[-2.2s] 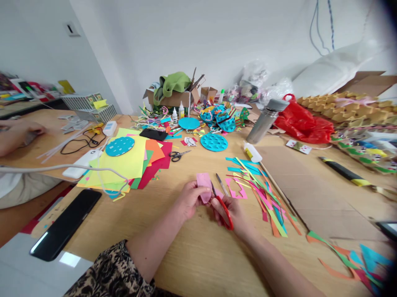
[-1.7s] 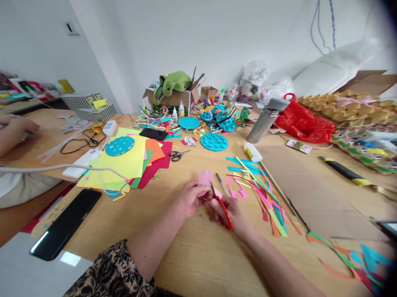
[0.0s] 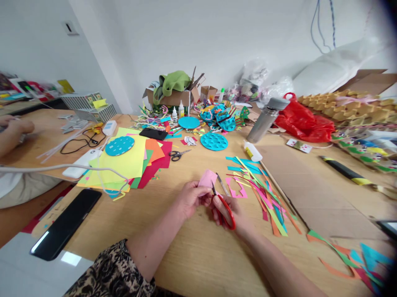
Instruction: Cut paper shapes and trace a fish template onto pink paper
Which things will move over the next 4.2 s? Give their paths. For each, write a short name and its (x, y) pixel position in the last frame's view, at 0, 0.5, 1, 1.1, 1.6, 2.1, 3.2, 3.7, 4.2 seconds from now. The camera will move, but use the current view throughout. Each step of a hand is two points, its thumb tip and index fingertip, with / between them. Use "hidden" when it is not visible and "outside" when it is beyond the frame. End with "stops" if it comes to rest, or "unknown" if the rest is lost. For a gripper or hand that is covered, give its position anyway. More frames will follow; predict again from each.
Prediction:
small pink paper piece: (207, 181) (207, 181) (207, 180) (207, 180) (207, 180) (209, 179) (212, 179) (214, 180) (215, 181)
left hand: (213, 190)/(211, 192) (214, 190)/(211, 192) (214, 191)/(211, 193) (214, 190)/(211, 193) (214, 190)/(210, 192) (214, 190)/(210, 192) (213, 186)/(210, 186) (210, 184)/(205, 175) (211, 183)/(209, 176)

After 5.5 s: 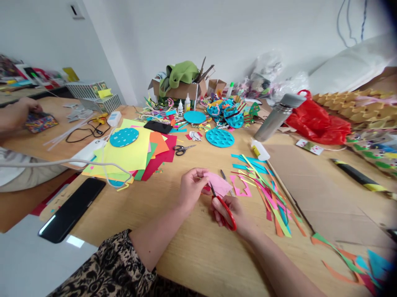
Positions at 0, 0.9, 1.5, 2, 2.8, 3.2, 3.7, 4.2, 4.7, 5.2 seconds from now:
left hand: (213, 177)/(208, 172) (214, 183)/(212, 171) stops
right hand: (208, 202)/(217, 218) (211, 198)/(216, 212) (210, 198)/(217, 212) (212, 197)/(215, 211) (213, 196)/(213, 209) (212, 197)/(214, 210) (213, 198)/(216, 212) (212, 198)/(217, 211) (213, 198)/(216, 212) (210, 202)/(219, 214)

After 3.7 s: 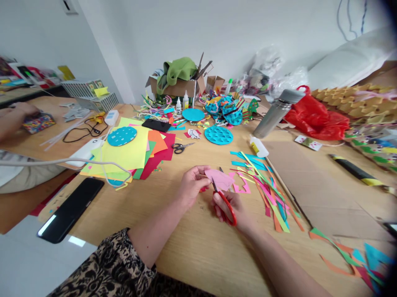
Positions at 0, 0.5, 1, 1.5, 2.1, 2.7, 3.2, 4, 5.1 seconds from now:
small pink paper piece: (220, 180) (220, 180) (220, 180) (219, 180) (219, 180) (219, 181) (220, 181) (212, 174) (209, 178)
left hand: (213, 182)/(210, 169) (214, 182)/(210, 169) (213, 182)/(210, 169) (212, 183)/(210, 169) (212, 183)/(210, 169) (213, 184)/(214, 169) (213, 184)/(215, 173) (207, 172)/(203, 168) (216, 180)/(213, 177)
right hand: (211, 195)/(215, 209) (211, 196)/(216, 208) (211, 196)/(215, 209) (209, 199)/(218, 211) (209, 199)/(218, 211) (210, 200)/(218, 210) (210, 200)/(217, 209) (212, 197)/(217, 210) (223, 188)/(216, 205)

